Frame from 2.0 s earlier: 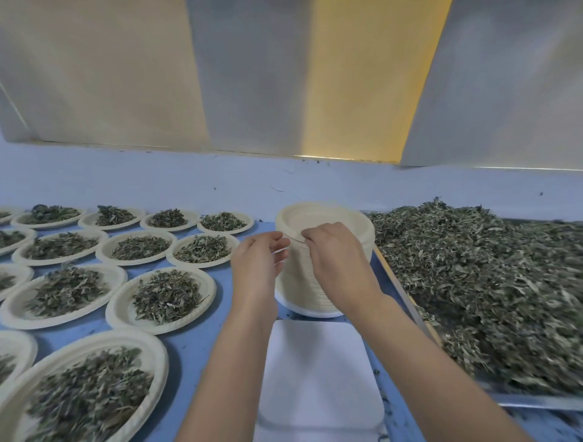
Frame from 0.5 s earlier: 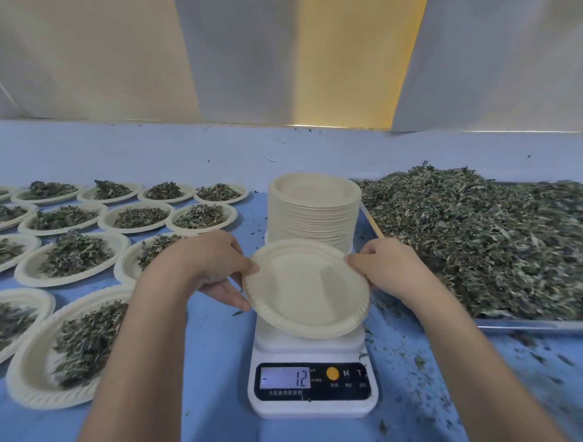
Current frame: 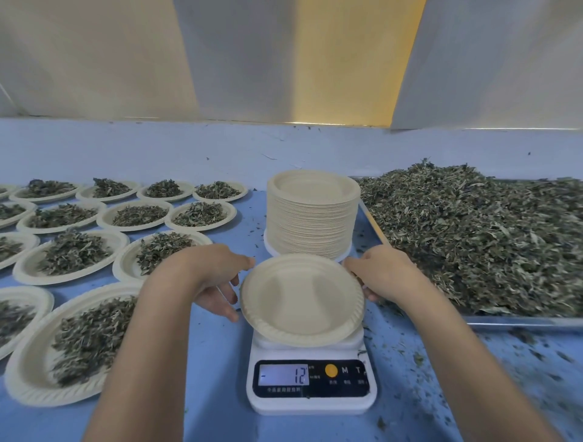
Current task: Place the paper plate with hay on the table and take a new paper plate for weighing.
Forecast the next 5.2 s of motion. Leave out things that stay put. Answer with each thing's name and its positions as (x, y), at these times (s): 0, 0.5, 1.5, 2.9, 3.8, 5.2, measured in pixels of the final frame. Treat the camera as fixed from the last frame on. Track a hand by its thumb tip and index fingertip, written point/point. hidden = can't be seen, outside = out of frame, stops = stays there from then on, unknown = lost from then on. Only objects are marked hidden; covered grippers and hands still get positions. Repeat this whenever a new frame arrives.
portion of dried green hay: hidden hidden hidden hidden (428, 224) (294, 246)
left hand: (255, 269)/(239, 287) (351, 224)/(362, 240) (396, 175)/(406, 188) (401, 201)/(414, 212) (412, 215)/(408, 231) (238, 208)/(262, 203)
right hand: (349, 261)/(372, 274) (403, 241)/(402, 259) (401, 217)/(395, 221) (390, 248)/(391, 244) (446, 205)/(435, 211) (285, 225)/(283, 233)

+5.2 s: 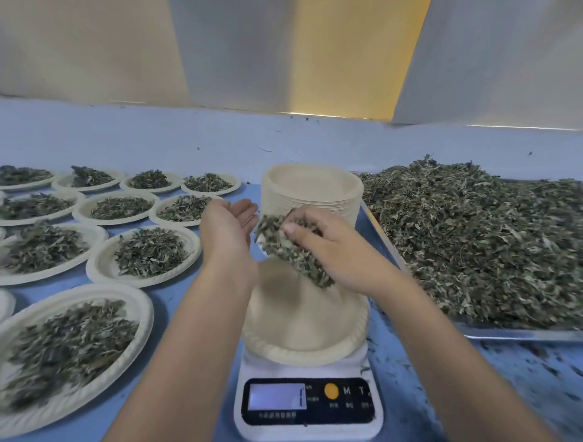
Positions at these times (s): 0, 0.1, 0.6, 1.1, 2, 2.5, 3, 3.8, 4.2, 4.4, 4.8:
portion of dried green hay: (291, 248) (288, 264) (301, 298) (301, 304) stops
small clump of dried hay: hidden hidden hidden (288, 221) (278, 224) (277, 222) (293, 220) (451, 247) hidden hidden hidden
left hand: (229, 203)/(256, 199) (229, 204)/(250, 201) (234, 211)/(262, 206) (260, 203)/(281, 200) (273, 204)/(282, 202) (275, 197)/(284, 194) (291, 212)/(302, 208) (425, 198)/(431, 227) (424, 201)/(426, 228) (422, 205)/(423, 229) (388, 188)/(416, 193)
right hand: (282, 225)/(279, 233) (273, 245)/(272, 254) (266, 269)/(265, 275) (290, 206)/(280, 213) (275, 218)/(263, 205) (280, 221)/(268, 206) (282, 215)/(283, 185) (469, 235)/(461, 226) (452, 251)/(443, 216) (443, 261)/(430, 230) (410, 216)/(407, 199)

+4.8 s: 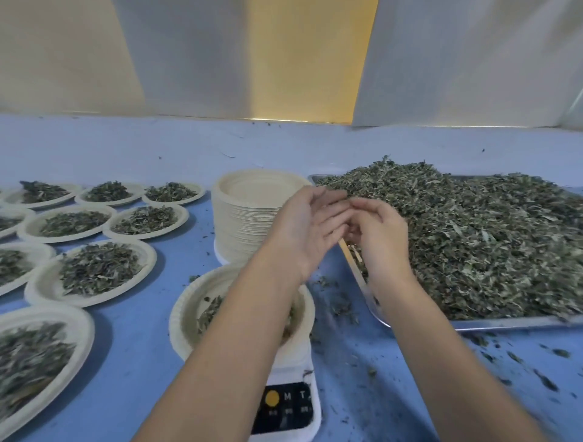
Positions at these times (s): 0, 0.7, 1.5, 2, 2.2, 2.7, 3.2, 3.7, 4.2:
small clump of dried hay: hidden (245, 282) (230, 237) (224, 243) (216, 244) (203, 241) (203, 244) (205, 245) (235, 224)
left hand: (327, 193)/(353, 196) (203, 221)/(223, 209) (223, 222)/(241, 216) (227, 212)/(239, 213) (226, 215)/(239, 214) (206, 220)/(214, 219) (205, 223)/(212, 222) (207, 227)/(214, 225) (233, 202)/(246, 200)
right hand: (354, 218)/(348, 202) (228, 296)/(226, 277) (230, 223)/(224, 220) (217, 229)/(205, 211) (214, 227)/(206, 215) (248, 222)/(232, 232) (231, 257)/(236, 263) (225, 316)/(236, 298) (247, 227)/(251, 229)

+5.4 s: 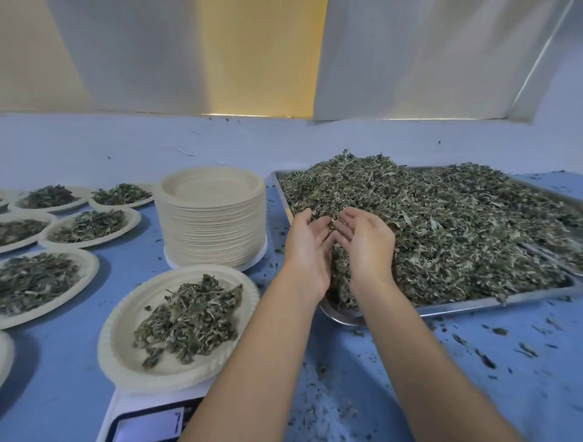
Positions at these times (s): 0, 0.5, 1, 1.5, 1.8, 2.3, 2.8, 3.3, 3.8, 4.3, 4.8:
beige paper plate: (179, 326) (179, 326) (179, 326) (173, 325) (138, 311) outside outside outside outside outside outside
portion of dried green hay: (189, 318) (189, 318) (189, 318) (186, 316) (155, 303) outside outside outside outside outside outside
left hand: (315, 209)/(338, 214) (234, 195)/(256, 184) (118, 251)/(144, 240) (145, 274)/(152, 254) (118, 271)/(130, 244) outside outside outside unknown
right hand: (354, 223)/(344, 209) (271, 215)/(255, 203) (249, 251)/(230, 243) (246, 256)/(231, 245) (224, 240)/(207, 229) (87, 196)/(73, 201) outside outside outside outside outside

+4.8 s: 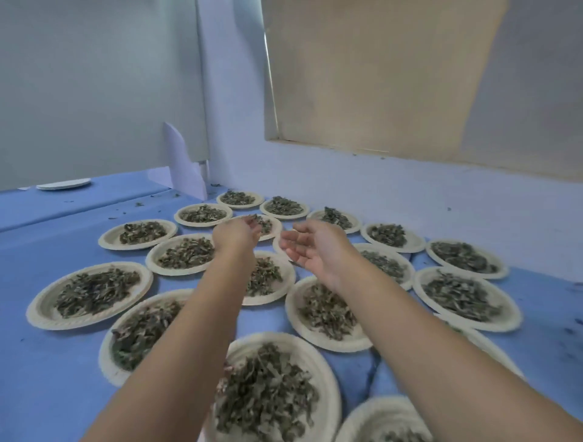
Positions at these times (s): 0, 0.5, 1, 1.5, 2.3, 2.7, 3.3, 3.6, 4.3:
left hand: (248, 224)/(251, 221) outside outside outside outside outside outside outside unknown
right hand: (295, 229)/(291, 229) outside outside outside unknown

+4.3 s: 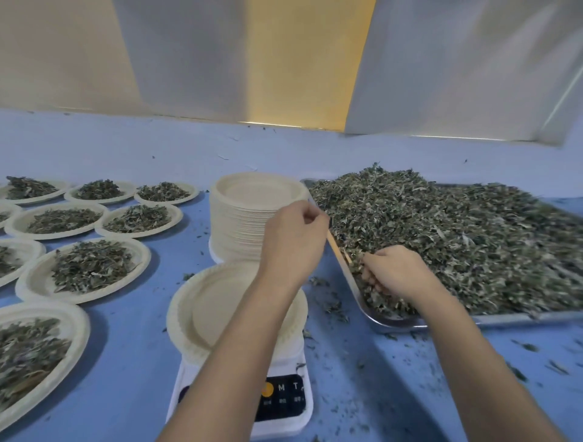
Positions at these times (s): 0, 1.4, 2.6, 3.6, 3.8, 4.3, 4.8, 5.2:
portion of dried green hay: hidden (362, 262) (251, 251) (245, 308) stops
left hand: (322, 213)/(333, 222) (334, 230)/(351, 232) (190, 214)/(217, 214) (205, 219)/(227, 214) (214, 216)/(236, 214) (189, 212)/(220, 208) (190, 216)/(214, 207) (233, 205)/(255, 196)
right hand: (368, 261)/(368, 286) (368, 260)/(354, 253) (249, 245)/(236, 230) (256, 207)/(232, 222) (266, 195)/(239, 206) (250, 215)/(233, 239) (229, 237)/(223, 265) (288, 221)/(285, 239)

